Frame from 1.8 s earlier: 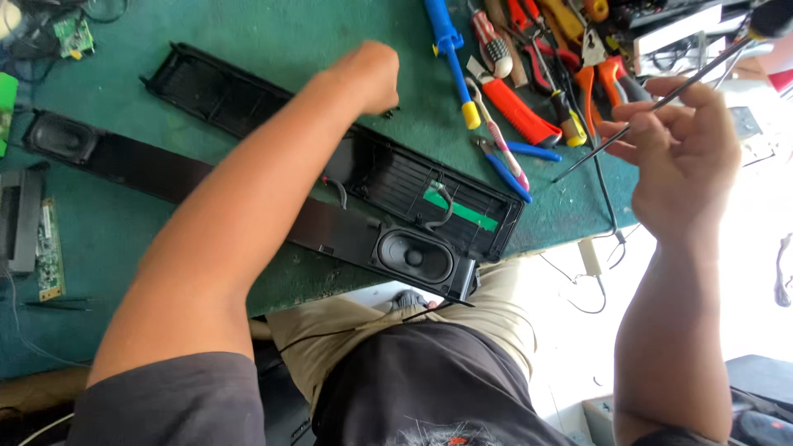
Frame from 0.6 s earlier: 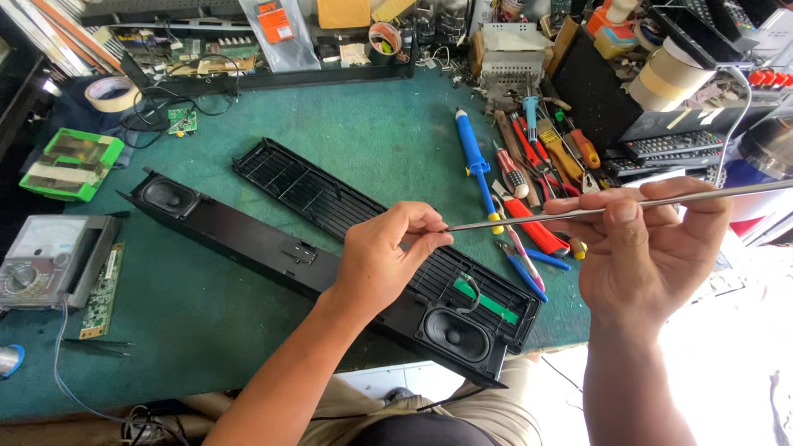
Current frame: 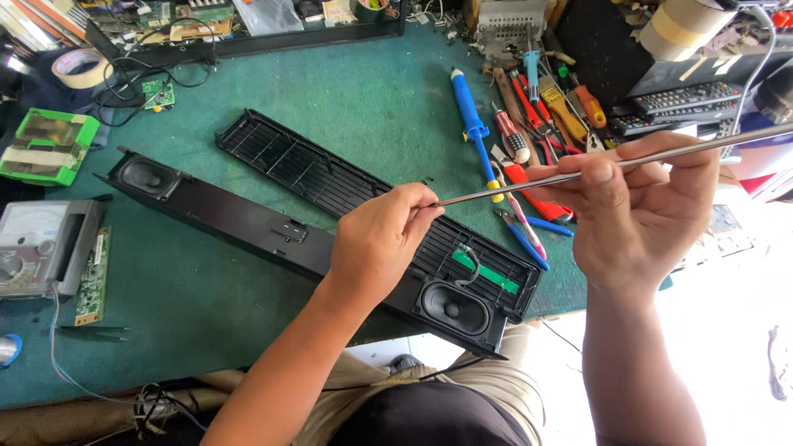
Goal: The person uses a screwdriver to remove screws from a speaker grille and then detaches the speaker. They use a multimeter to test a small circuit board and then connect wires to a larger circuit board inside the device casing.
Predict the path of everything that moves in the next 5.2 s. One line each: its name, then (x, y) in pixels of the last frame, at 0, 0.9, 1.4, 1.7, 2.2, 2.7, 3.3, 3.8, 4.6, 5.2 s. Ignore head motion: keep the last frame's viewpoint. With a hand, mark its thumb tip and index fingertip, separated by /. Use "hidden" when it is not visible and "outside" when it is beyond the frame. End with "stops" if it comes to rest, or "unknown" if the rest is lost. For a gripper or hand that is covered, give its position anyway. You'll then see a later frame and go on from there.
long screwdriver with black and yellow handle: (644, 160) (632, 194) (634, 206) (641, 231) (642, 295) (631, 260) (619, 205) (625, 216) (601, 204) (599, 207)
black soundbar body with two speakers: (291, 248) (277, 248) (269, 246) (266, 246) (270, 246) (275, 248) (288, 245) stops
small black screw: (434, 206) (481, 215) (491, 223) (495, 248) (504, 305) (498, 291) hidden hidden hidden hidden
left hand: (437, 206)/(427, 203) (485, 329)/(482, 293) (498, 325)/(478, 288) (486, 328)/(478, 296) stops
right hand: (601, 158)/(636, 152) (669, 184)/(649, 181) (684, 195)/(643, 196) (706, 225)/(665, 212) (706, 282)/(664, 276) (597, 254)/(616, 248) (545, 252)/(571, 206) (546, 242)/(584, 239) (567, 218)/(566, 177) (558, 221)/(585, 225)

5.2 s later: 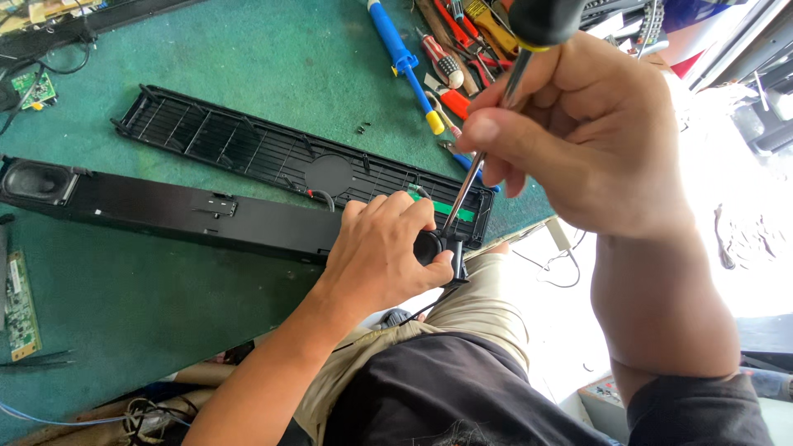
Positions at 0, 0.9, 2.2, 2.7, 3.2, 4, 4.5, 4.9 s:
long screwdriver with black and yellow handle: (508, 95) (525, 100) hidden (641, 160) (579, 149) (559, 150) (544, 156) (543, 157)
small black screw: (359, 130) (359, 130) hidden hidden hidden (328, 177) (326, 186) (325, 190)
left hand: (445, 256)/(424, 232) (448, 256)/(435, 231) (412, 160)/(401, 162) (352, 125)/(359, 127) (378, 131)/(370, 121) (337, 183)/(325, 164) (334, 191)/(325, 173) (333, 193)/(327, 177)
right hand: (471, 122)/(500, 120) (497, 109)/(510, 85) unknown

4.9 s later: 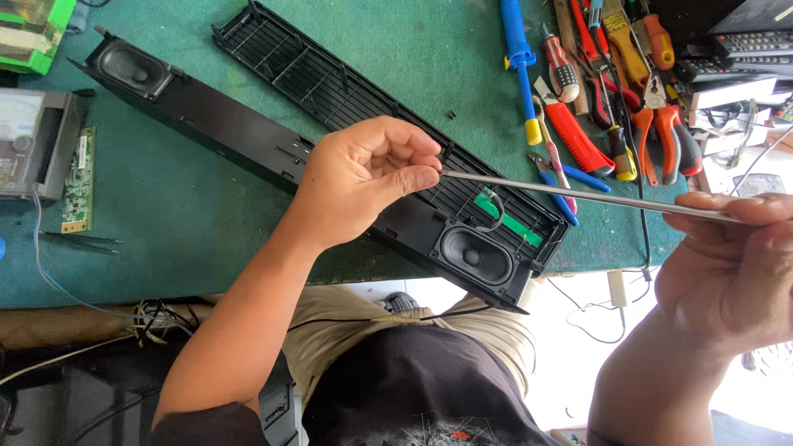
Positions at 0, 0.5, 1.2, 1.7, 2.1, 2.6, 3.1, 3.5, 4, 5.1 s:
long screwdriver with black and yellow handle: (657, 207) (668, 192) (710, 119) (573, 123) (546, 130) (535, 131) (567, 145) (581, 144) (585, 126) (574, 132)
black soundbar body with two speakers: (285, 164) (285, 164) (285, 164) (285, 164) (285, 164) (285, 164) (302, 163) stops
small black screw: (439, 172) (428, 186) (437, 201) (449, 248) (443, 247) (443, 247) hidden hidden hidden hidden
left hand: (437, 176)/(435, 156) (428, 192)/(424, 172) (439, 208)/(430, 190) (435, 237)/(452, 224) (434, 244)/(448, 226) (434, 242)/(448, 226) (448, 272)/(444, 237) (445, 266)/(443, 238) (445, 265)/(441, 240) (446, 265)/(437, 246)
right hand: (784, 233)/(745, 205) (783, 197)/(751, 170) (698, 111)/(726, 89) (536, 136)/(580, 127) (512, 140)/(552, 131) (486, 148)/(551, 152) (504, 171)/(525, 138) (511, 167)/(560, 162) (545, 153)/(554, 108) (529, 141)/(548, 121)

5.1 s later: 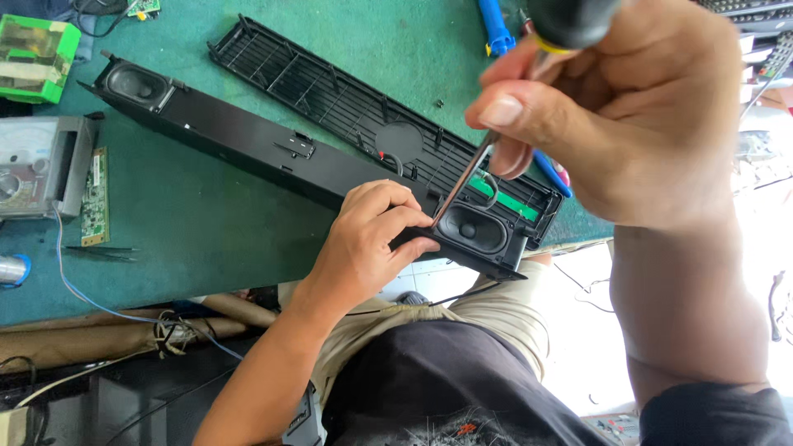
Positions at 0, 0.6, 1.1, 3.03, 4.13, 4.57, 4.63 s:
long screwdriver with black and yellow handle: (523, 87) (501, 97) (508, 105) (727, 238) (703, 109) (709, 35) (717, 36)
small black screw: hidden hidden hidden hidden (449, 115) (429, 103) (437, 109)
left hand: (439, 244)/(427, 225) (438, 244)/(418, 234) (439, 243)/(418, 232) (434, 73)/(446, 94) (436, 120)/(443, 115) (419, 110)/(424, 107) (425, 115)/(428, 115)
right hand: (483, 99)/(500, 81) outside/(514, 2) (652, 9)/outside outside outside (733, 38)/outside (752, 32)/(759, 19)

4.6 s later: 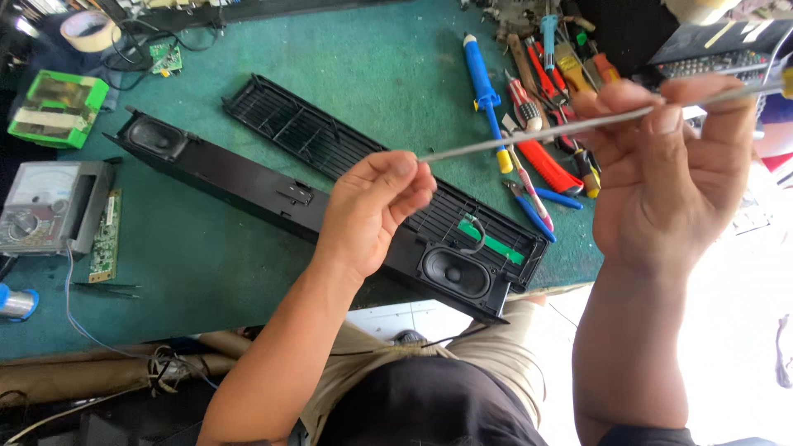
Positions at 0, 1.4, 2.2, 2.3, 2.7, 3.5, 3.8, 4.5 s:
long screwdriver with black and yellow handle: (644, 111) (489, 117) (489, 119) (492, 120) (495, 126) (487, 125) (489, 131) (466, 166)
small black screw: (419, 161) (437, 236) (437, 238) hidden hidden hidden hidden hidden
left hand: (407, 166)/(412, 165) (432, 236)/(434, 235) (433, 237)/(435, 237) (436, 250)/(439, 236) (436, 303)/(436, 239) (438, 301)/(431, 242) (439, 301)/(431, 242) (439, 301)/(436, 250)
right hand: (669, 111)/(677, 99) (478, 121)/(487, 127) (453, 139)/(506, 134) (439, 147)/(499, 135) (445, 146)/(495, 157) (458, 130)/(493, 126) (467, 131)/(494, 125) (481, 109)/(470, 102)

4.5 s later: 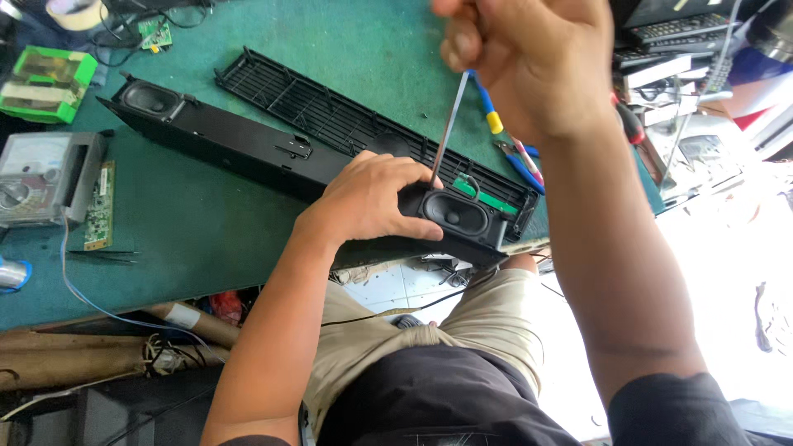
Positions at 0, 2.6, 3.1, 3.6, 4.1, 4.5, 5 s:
long screwdriver with black and yellow handle: (468, 64) (712, 159) (674, 120) (675, 104) (635, 134) (619, 133) (610, 97)
small black screw: hidden hidden (465, 128) (465, 145) (505, 205) hidden hidden
left hand: (442, 237)/(436, 194) (473, 86)/(470, 81) (463, 136)/(454, 126) (469, 157)/(461, 143) (501, 212)/(503, 198) (497, 220)/(499, 210) (498, 228)/(499, 217)
right hand: (481, 2)/outside outside/(786, 186) outside/(763, 137) (762, 90)/(766, 125) (731, 68)/(750, 112) (624, 148)/(695, 122) (712, 56)/(645, 99)

